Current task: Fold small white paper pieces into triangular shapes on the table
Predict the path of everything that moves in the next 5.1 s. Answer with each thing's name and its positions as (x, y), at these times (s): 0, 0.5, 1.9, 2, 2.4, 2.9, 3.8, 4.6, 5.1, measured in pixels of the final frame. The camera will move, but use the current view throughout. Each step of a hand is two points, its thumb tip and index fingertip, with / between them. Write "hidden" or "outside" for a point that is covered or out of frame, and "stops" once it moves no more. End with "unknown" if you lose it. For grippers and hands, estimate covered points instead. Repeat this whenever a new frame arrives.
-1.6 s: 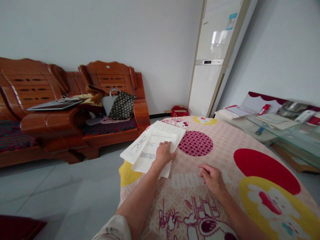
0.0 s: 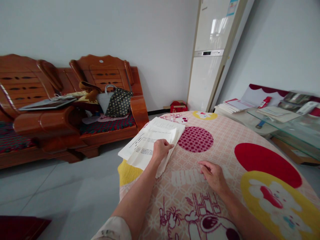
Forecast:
white printed paper sheet: (147, 147) (148, 149) (158, 153) (164, 154) (193, 179) (203, 167) (203, 166) (203, 155) (200, 157)
left hand: (172, 145)/(169, 149) (173, 148)/(171, 142) (163, 136)/(163, 140) (172, 140)/(171, 144) (200, 163)/(200, 167) (177, 155)/(185, 150) (184, 174)/(194, 158) (187, 159)/(182, 164) (184, 156)/(184, 144)
right hand: (202, 166)/(197, 164) (202, 166)/(197, 164) (203, 165)/(198, 161) (204, 164)/(200, 156) (207, 167)/(199, 158) (216, 165)/(215, 166) (216, 165)/(213, 165) (218, 165)/(219, 171) (216, 163)/(213, 158)

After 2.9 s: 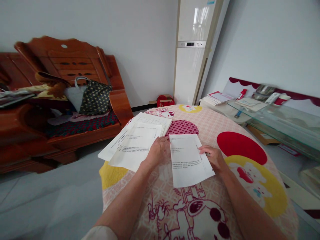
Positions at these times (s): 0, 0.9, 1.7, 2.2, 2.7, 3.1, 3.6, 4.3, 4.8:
white printed paper sheet: (189, 159) (188, 158) (187, 147) stops
left hand: (164, 150)/(172, 144) (172, 168)/(181, 151) (174, 153)/(170, 159) (172, 150)/(170, 138) (172, 150)/(171, 142) stops
right hand: (201, 155)/(200, 156) (201, 155)/(198, 155) (203, 155)/(204, 160) (201, 153)/(199, 149) stops

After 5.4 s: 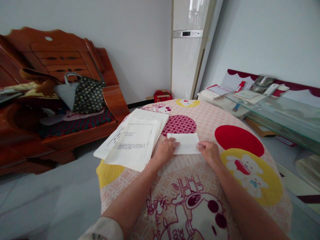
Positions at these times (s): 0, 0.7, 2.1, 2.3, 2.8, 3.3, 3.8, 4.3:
left hand: (173, 148)/(179, 144) (180, 153)/(185, 147) (182, 153)/(183, 144) (181, 154)/(182, 144) (170, 156)/(178, 144) (165, 155)/(178, 144) (163, 139)/(169, 132) (170, 139)/(175, 131)
right hand: (199, 147)/(197, 144) (197, 144)/(193, 144) (188, 152)/(187, 153) (191, 154)/(190, 154) (209, 151)/(206, 153) (187, 156)/(186, 156) (192, 149)/(187, 152) (194, 147)/(189, 148)

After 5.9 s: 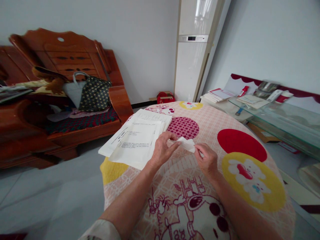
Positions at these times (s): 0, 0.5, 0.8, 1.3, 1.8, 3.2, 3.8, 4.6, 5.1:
white printed paper sheet: (186, 144) (185, 160) (183, 183) (190, 190) (192, 203) (191, 186) (192, 183) (195, 166) (195, 166)
left hand: (181, 142)/(176, 141) (182, 143)/(182, 146) (189, 150)/(191, 150) (192, 158)/(190, 159) (191, 157)/(188, 158) (190, 153)/(186, 155) (187, 152)/(187, 153) (188, 159)/(187, 147) (188, 159)/(187, 147)
right hand: (199, 148)/(193, 148) (197, 150)/(190, 142) (199, 149)/(190, 146) (198, 160)/(202, 164) (199, 165)/(202, 167) (190, 153)/(192, 159) (195, 158)/(197, 159) (209, 144)/(209, 147) (210, 146)/(210, 149)

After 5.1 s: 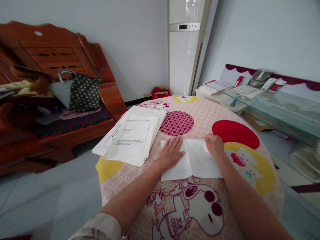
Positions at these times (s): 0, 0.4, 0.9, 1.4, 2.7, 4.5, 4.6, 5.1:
white printed paper sheet: (190, 159) (191, 158) (192, 158) (203, 156) (211, 157) (195, 141) (193, 144) (184, 146)
white paper half-sheet: hidden hidden hidden (180, 162) (181, 160) (138, 138) stops
left hand: (184, 152)/(182, 140) (183, 152)/(182, 140) (181, 155)/(179, 143) (181, 156)/(179, 144) (181, 156)/(179, 144) (164, 127)/(161, 119) (178, 133)/(174, 125) (176, 134)/(174, 131)
right hand: (205, 138)/(205, 141) (206, 138)/(206, 141) (210, 144)/(210, 148) (213, 144)/(213, 146) (224, 151)/(223, 153) (204, 136)/(204, 136) (203, 137)/(203, 136) (194, 144)/(196, 149)

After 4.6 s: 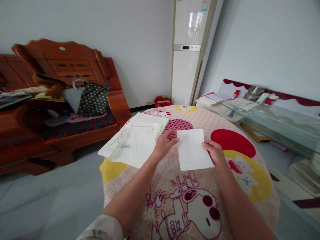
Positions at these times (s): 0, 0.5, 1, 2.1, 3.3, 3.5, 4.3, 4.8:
white printed paper sheet: (193, 149) (184, 151) (187, 143) (183, 153) (182, 152) (182, 152) (183, 152) (184, 150)
left hand: (179, 139)/(175, 131) (177, 140)/(175, 137) (181, 155)/(189, 153) (172, 155)/(172, 141) (170, 151)/(167, 139) (170, 150)/(167, 139) (171, 150)/(175, 143) (187, 164)/(188, 152)
right hand: (202, 144)/(202, 143) (193, 149)/(196, 154) (196, 154)/(194, 151) (193, 153)/(192, 148) (193, 149)/(192, 150) stops

